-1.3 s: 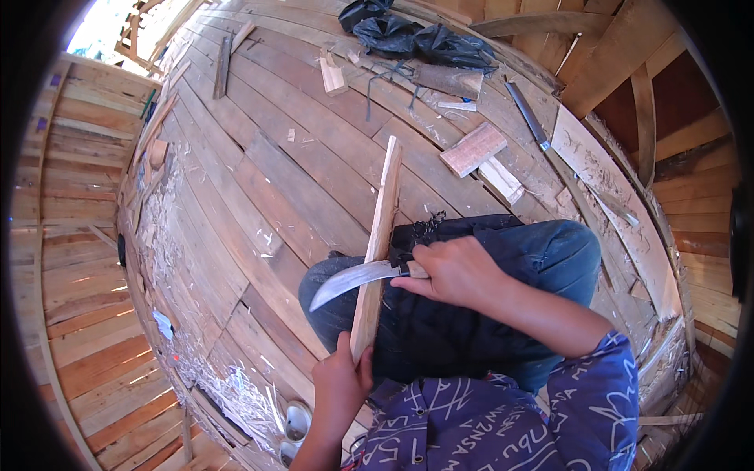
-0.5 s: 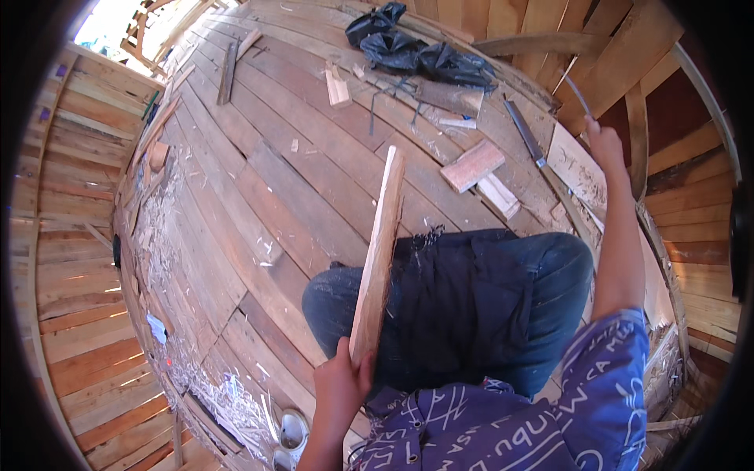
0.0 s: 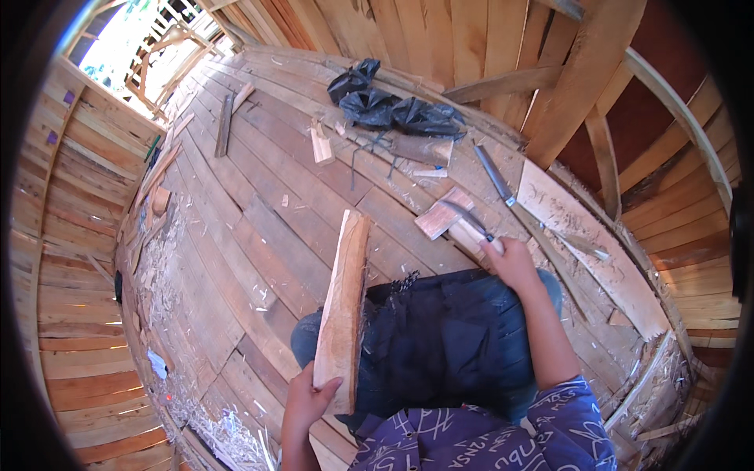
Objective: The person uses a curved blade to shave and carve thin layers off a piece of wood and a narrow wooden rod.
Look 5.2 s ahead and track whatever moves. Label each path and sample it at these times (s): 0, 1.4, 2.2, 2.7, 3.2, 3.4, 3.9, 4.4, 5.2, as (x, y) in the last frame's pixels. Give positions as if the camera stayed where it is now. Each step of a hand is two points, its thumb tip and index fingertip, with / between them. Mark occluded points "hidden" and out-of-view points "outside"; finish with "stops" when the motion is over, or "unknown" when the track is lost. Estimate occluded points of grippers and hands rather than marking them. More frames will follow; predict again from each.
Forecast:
curved knife with wooden handle: (474, 224) (403, 279) (410, 283) (387, 311) (382, 310) (369, 349) (382, 309) (378, 316) (381, 325)
thin wooden slat with bark edge: (344, 310) (345, 307) (359, 312) (367, 310) stops
left hand: (340, 380)/(328, 362) (324, 381)/(307, 373) (332, 385)/(321, 380) stops
right hand: (479, 246)/(492, 250) (427, 298)/(420, 306) (426, 308)/(428, 321) (407, 332)/(418, 342) (401, 325)/(407, 341) (396, 347)/(401, 369) (405, 325)/(413, 337) (408, 315)/(408, 340) (411, 323)/(416, 351)

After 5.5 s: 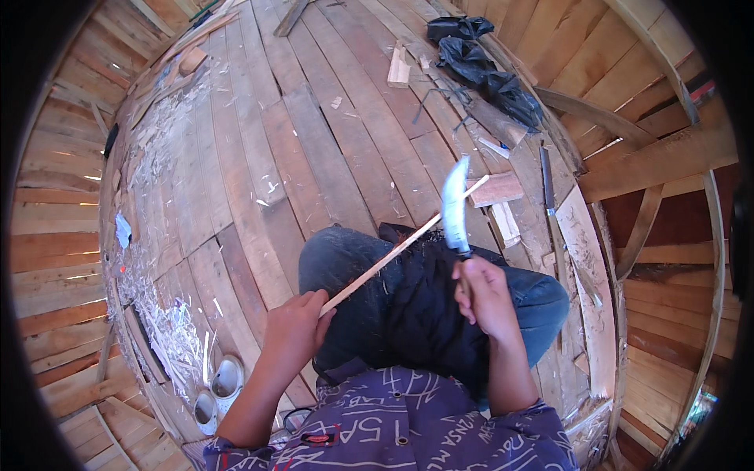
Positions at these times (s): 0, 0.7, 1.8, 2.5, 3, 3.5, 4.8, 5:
curved knife with wooden handle: (456, 233) (426, 274) (541, 240) (532, 182) (357, 279) (358, 274) (381, 268) (364, 264)
thin wooden slat with bark edge: (401, 247) (407, 249) (394, 241) (412, 251) (375, 239) (371, 241) (382, 235) (383, 233)
left hand: (334, 313)/(322, 307) (334, 312)/(322, 306) (423, 328)/(423, 291) (292, 287)/(296, 277) (321, 306)/(303, 307) (328, 311)/(312, 316) (341, 308)/(326, 314) (342, 308)/(327, 315)
right hand: (458, 267)/(448, 287) (445, 284)/(434, 317) (490, 290)/(510, 274) (511, 219)/(514, 218) (382, 309)/(388, 294) (378, 305)/(388, 288) (397, 304)/(403, 299) (385, 296)/(396, 287)

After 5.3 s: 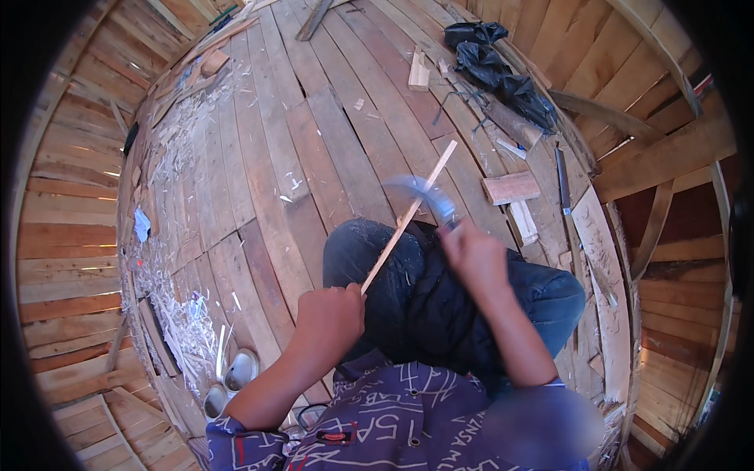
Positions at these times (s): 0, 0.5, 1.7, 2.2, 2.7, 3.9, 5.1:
curved knife with wooden handle: (436, 200) (430, 237) (494, 241) (531, 222) (467, 252) (421, 228) (435, 220)
thin wooden slat with bark edge: (404, 224) (401, 223) (429, 267) (451, 279) (397, 242) (393, 235) (401, 261)
left hand: (365, 298)/(348, 304) (362, 295)/(347, 302) (376, 284)/(363, 244) (352, 278)/(347, 270) (336, 296)/(320, 290) (354, 289)/(337, 289) (381, 309)/(370, 311)
right hand: (450, 231)/(466, 235) (431, 267)/(439, 257) (473, 308)/(486, 274) (540, 237)/(526, 245) (474, 268)/(470, 281) (435, 252)/(456, 250) (458, 228)/(482, 245)

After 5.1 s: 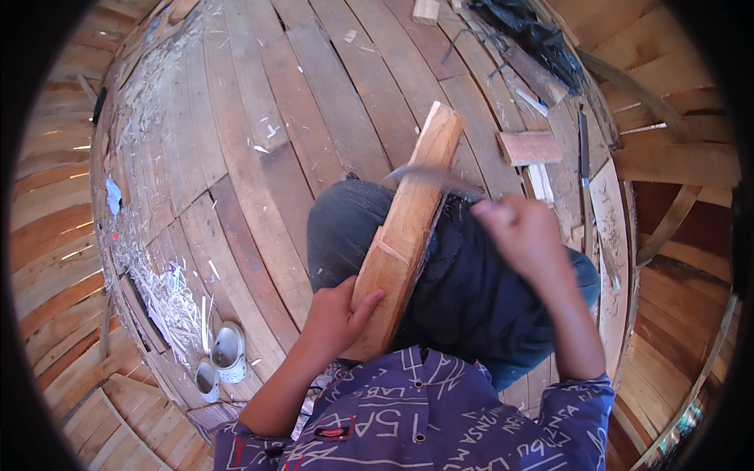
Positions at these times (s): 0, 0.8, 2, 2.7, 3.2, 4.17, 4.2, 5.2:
curved knife with wooden handle: (454, 184) (572, 123) (449, 199) (463, 178) (447, 187) (448, 199) (448, 200) (493, 141)
thin wooden slat with bark edge: (406, 230) (417, 226) (421, 223) (425, 222) (418, 217) (413, 214) stops
left hand: (382, 292)/(367, 290) (390, 289)/(368, 295) (393, 289)/(369, 297) (394, 282)/(370, 296) (392, 278)/(368, 291) stops
right hand: (485, 199)/(507, 219) (571, 146)/(584, 169) (475, 224)/(503, 227) (483, 197)/(515, 198) (465, 223)/(488, 228) (466, 234)/(488, 242) (466, 234)/(488, 242) (510, 174)/(529, 192)

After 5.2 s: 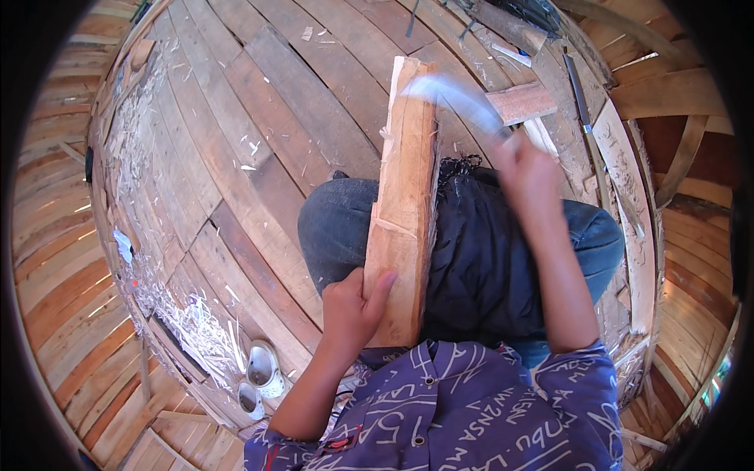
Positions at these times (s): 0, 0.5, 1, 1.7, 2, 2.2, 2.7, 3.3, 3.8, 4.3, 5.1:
curved knife with wooden handle: (469, 107) (409, 181) (523, 116) (519, 116) (517, 115) (395, 166) (658, 66) (411, 189) (501, 173) (444, 199) (432, 210)
thin wooden slat with bark edge: (403, 200) (401, 202) (406, 199) (412, 206) (412, 205) (410, 204) (430, 201) (436, 215) (438, 220) (409, 217) (421, 219)
left hand: (391, 273)/(373, 290) (394, 273)/(375, 289) (396, 276)/(375, 293) (395, 281)/(374, 297) (399, 280)/(382, 292) (400, 288)/(379, 293) (410, 287)/(381, 296) (400, 304)/(368, 316) (391, 317)/(371, 318) (376, 313)/(354, 325) (385, 315)/(367, 316)
right hand: (495, 139)/(522, 153) (442, 203)/(476, 202) (541, 144)/(553, 146) (574, 84)/(588, 96) (556, 135)/(567, 150) (432, 176)/(469, 173) (659, 90)/(661, 101) (442, 206)/(480, 206) (540, 196)/(553, 207) (470, 215)/(510, 210) (461, 231)/(497, 228)

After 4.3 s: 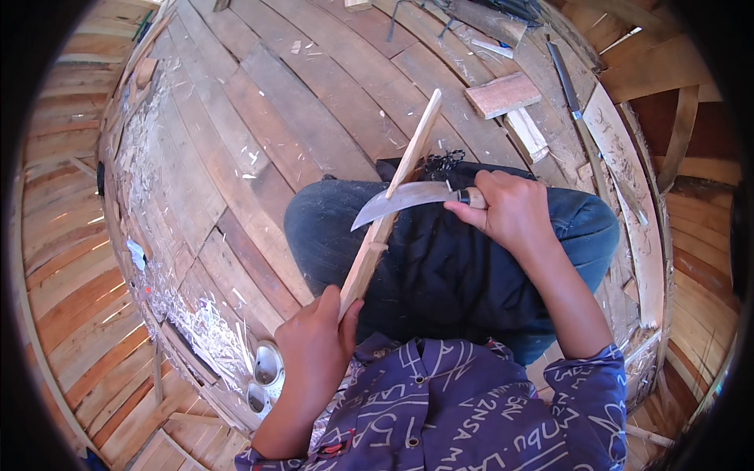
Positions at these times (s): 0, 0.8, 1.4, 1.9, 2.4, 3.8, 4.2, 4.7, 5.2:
curved knife with wooden handle: (421, 193) (407, 203) (405, 217) (607, 109) (489, 177) hidden (427, 197) (443, 156) (414, 128)
thin wooden slat with bark edge: (385, 212) (396, 213) (396, 214) (380, 216) (406, 213) (421, 228) (405, 221) (392, 220) (380, 222)
left hand: (357, 304)/(335, 316) (365, 307)/(348, 307) (366, 312)/(349, 304) (368, 312)/(349, 310) (384, 322)/(374, 305) (378, 331)/(378, 310) (373, 318)/(367, 307) (368, 314)/(355, 310) (367, 315)/(352, 315)
right hand: (447, 207)/(489, 200) (436, 223)/(475, 218) (441, 237)/(475, 233) (593, 134)/(594, 154) (492, 215)/(506, 213) (538, 116)/(546, 139) (452, 215)/(484, 217) (476, 172)/(500, 188) (469, 112)/(494, 125)

